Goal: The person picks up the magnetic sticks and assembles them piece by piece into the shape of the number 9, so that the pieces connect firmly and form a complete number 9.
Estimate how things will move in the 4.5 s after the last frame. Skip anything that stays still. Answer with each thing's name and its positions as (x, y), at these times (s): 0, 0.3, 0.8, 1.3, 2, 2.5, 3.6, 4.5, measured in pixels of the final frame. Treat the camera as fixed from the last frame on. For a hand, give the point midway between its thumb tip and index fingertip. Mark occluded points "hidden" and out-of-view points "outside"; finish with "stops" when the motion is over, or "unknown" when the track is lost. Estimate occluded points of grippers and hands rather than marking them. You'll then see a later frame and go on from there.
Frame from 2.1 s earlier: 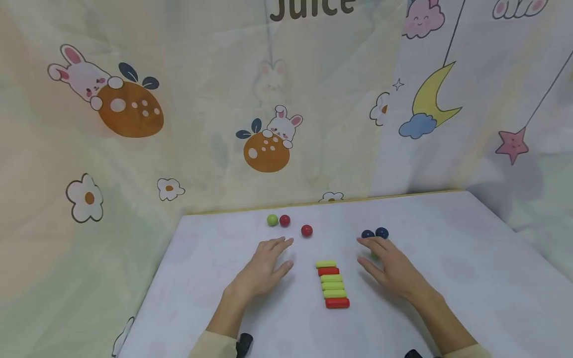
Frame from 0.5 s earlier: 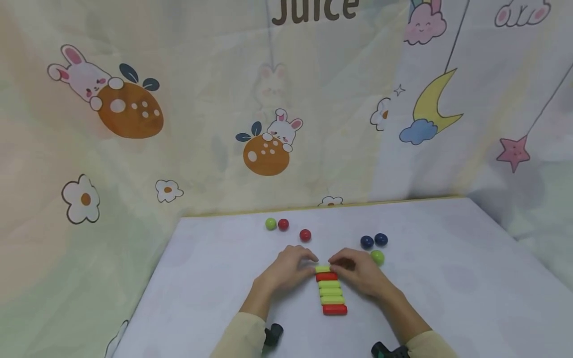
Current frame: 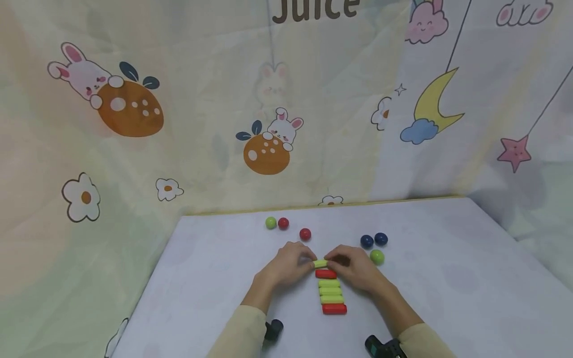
yellow-green magnetic stick: (321, 264) (318, 260) (313, 253) (315, 252) (315, 251) (315, 251) (315, 250) (319, 247)
dark blue magnetic ball: (366, 241) (366, 241) (366, 241) (366, 241) (366, 241) (365, 242) (336, 246) (334, 244)
left hand: (316, 265) (316, 261) (314, 254) (314, 253) (314, 254) (314, 253) (314, 250) (314, 248)
right hand: (328, 265) (326, 261) (322, 254) (328, 251) (364, 240) (364, 244) (337, 249) (333, 246)

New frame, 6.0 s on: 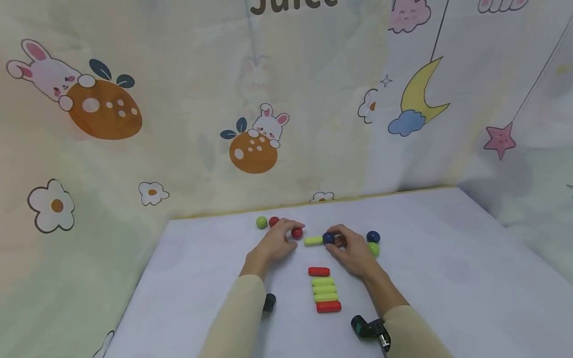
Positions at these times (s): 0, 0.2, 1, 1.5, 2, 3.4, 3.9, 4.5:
left hand: (302, 237) (300, 239) (300, 246) (302, 247) (301, 244) (323, 272) stops

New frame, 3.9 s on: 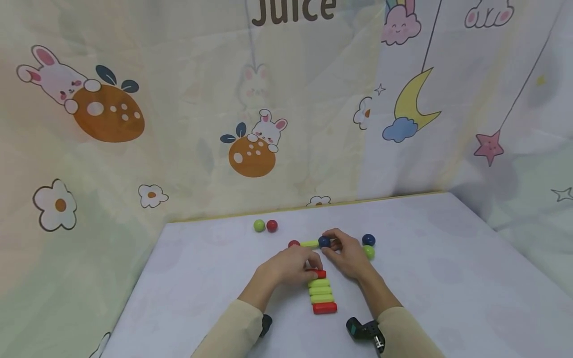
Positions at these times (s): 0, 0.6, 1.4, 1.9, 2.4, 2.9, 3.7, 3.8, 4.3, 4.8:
red magnetic stick: (319, 274) (316, 272) (303, 257) (295, 256) stops
left hand: (320, 278) (319, 275) (306, 261) (297, 259) (292, 258) (292, 259) (297, 259) (296, 261) (293, 254) (273, 234)
right hand: (325, 244) (324, 243) (325, 243) (325, 244) (325, 244) (324, 244) (323, 242) (322, 243) (324, 234) (310, 239)

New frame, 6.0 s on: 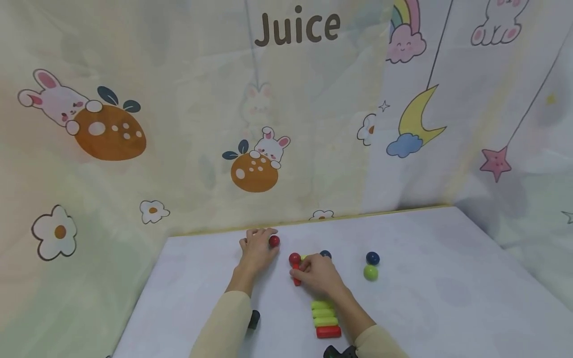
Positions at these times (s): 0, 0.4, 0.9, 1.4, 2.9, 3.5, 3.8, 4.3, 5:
red magnetic ball: (274, 241) (277, 241) (277, 243) (280, 249) (294, 279) stops
left hand: (279, 242) (281, 244) (282, 245) (285, 250) (297, 282) (300, 278) (300, 276) (299, 272) (301, 268)
right hand: (298, 277) (298, 276) (299, 274) (298, 270) (298, 267) (298, 268) (298, 267) (306, 262) (324, 254)

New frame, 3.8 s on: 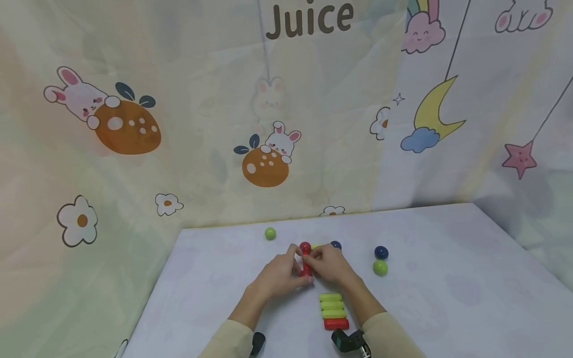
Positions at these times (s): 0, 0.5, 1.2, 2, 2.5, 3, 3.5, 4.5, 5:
yellow-green magnetic stick: (330, 297) (330, 297) (330, 297) (330, 297) (330, 297) (331, 299) (338, 289) (326, 275) (324, 277)
right hand: (308, 263) (316, 257) (334, 250) (335, 248) (331, 280) (333, 296) (338, 292) (328, 280) (326, 280)

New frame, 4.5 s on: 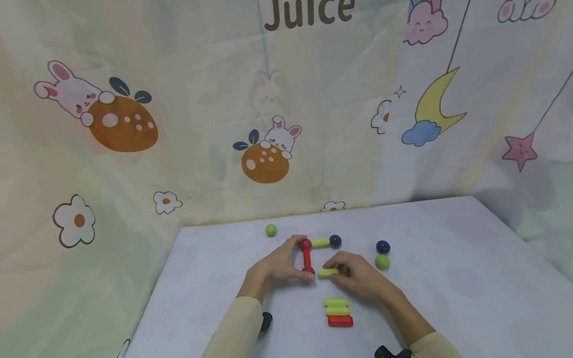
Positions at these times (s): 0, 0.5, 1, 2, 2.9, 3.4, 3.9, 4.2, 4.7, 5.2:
yellow-green magnetic stick: (336, 302) (336, 302) (336, 302) (334, 302) (350, 292) (351, 272) (347, 258) (342, 256) stops
left hand: (313, 258) (313, 258) (313, 258) (324, 242) stops
right hand: (330, 276) (328, 276) (343, 266) (333, 303) (347, 295) (350, 276) (347, 258) (345, 253) stops

